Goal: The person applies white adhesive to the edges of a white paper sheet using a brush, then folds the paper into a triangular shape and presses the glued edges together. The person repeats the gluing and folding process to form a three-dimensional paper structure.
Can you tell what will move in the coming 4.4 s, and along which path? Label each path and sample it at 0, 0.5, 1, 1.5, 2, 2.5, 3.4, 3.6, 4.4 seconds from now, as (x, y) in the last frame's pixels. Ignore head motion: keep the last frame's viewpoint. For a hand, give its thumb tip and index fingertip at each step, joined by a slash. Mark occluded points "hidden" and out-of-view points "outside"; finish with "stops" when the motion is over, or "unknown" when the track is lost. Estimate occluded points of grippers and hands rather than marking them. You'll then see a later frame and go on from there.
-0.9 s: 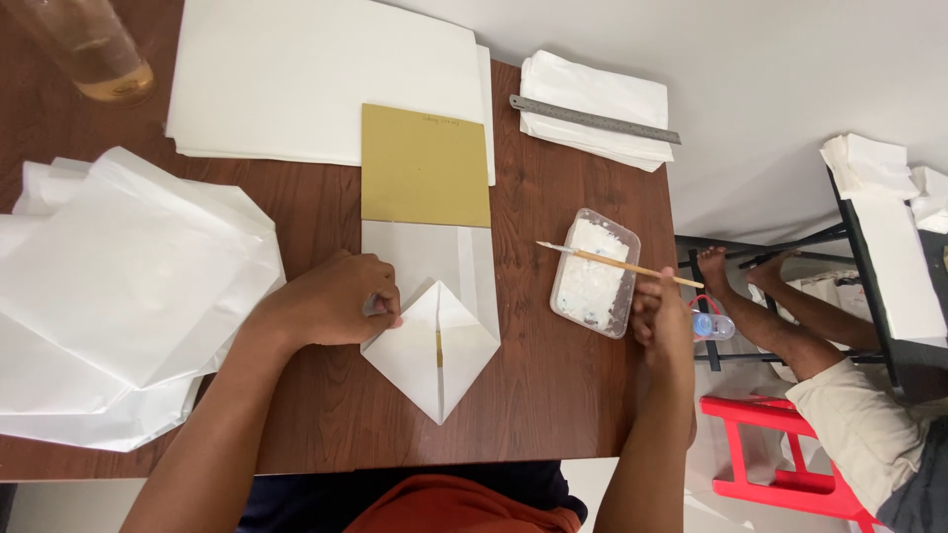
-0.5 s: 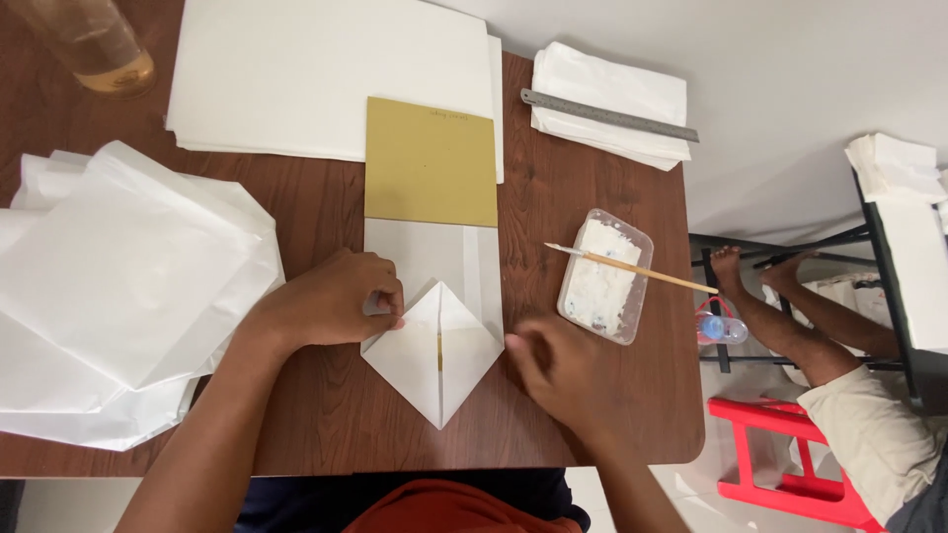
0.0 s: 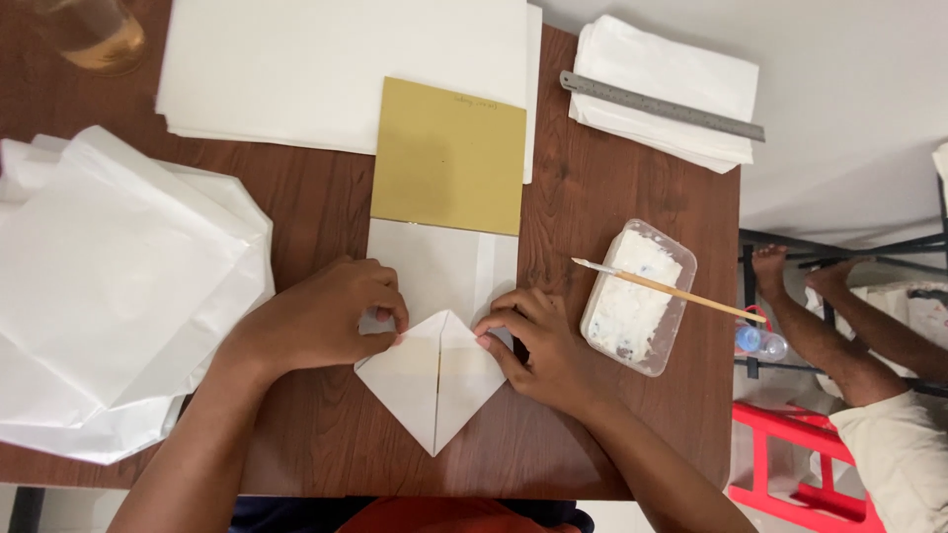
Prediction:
folded white paper bag: (440, 323) (441, 320) (438, 321) (439, 325) (440, 327) (439, 332) (447, 360) (453, 368) (443, 300)
yellow cardboard template: (449, 157) (449, 157) (449, 157) (449, 157) (449, 157) (449, 157) (441, 164) (422, 168) (412, 117)
left hand: (390, 336)/(395, 344) (388, 338)/(396, 344) (417, 346)/(394, 346) (412, 344)/(387, 345) (390, 332)/(370, 350) (387, 333)/(381, 336) (416, 388)/(372, 343) (419, 387)/(342, 330) (436, 306)/(422, 242)
right hand: (479, 335)/(477, 335) (485, 330)/(472, 336) (489, 334)/(465, 352) (461, 331)/(468, 294) (472, 340)/(438, 355) (456, 383)/(438, 392) (505, 370)/(490, 336) (504, 376)/(491, 342) (819, 350)/(792, 364)

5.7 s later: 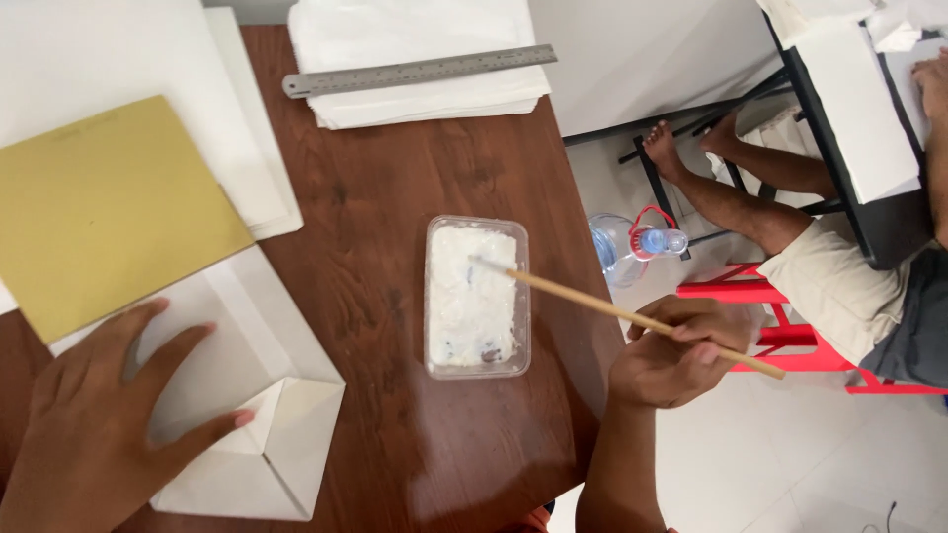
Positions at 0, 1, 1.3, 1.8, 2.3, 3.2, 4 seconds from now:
wooden glue brush: (628, 315) (621, 308) (604, 278) (472, 475) outside outside (458, 505)
folded white paper bag: (230, 385) (225, 388) (210, 402) (226, 396) (229, 397) (222, 402) (221, 401)
left hand: (238, 425)/(201, 329) (234, 414)/(189, 322) (237, 417)/(172, 305) (272, 447)/(192, 303) (273, 442)/(189, 303) (267, 452)/(189, 303) (268, 449)/(188, 303)
right hand: (713, 342)/(682, 332) (705, 299)/(682, 310) (679, 260)/(669, 277) (537, 463)/(530, 438) outside outside (517, 487)/(503, 471)

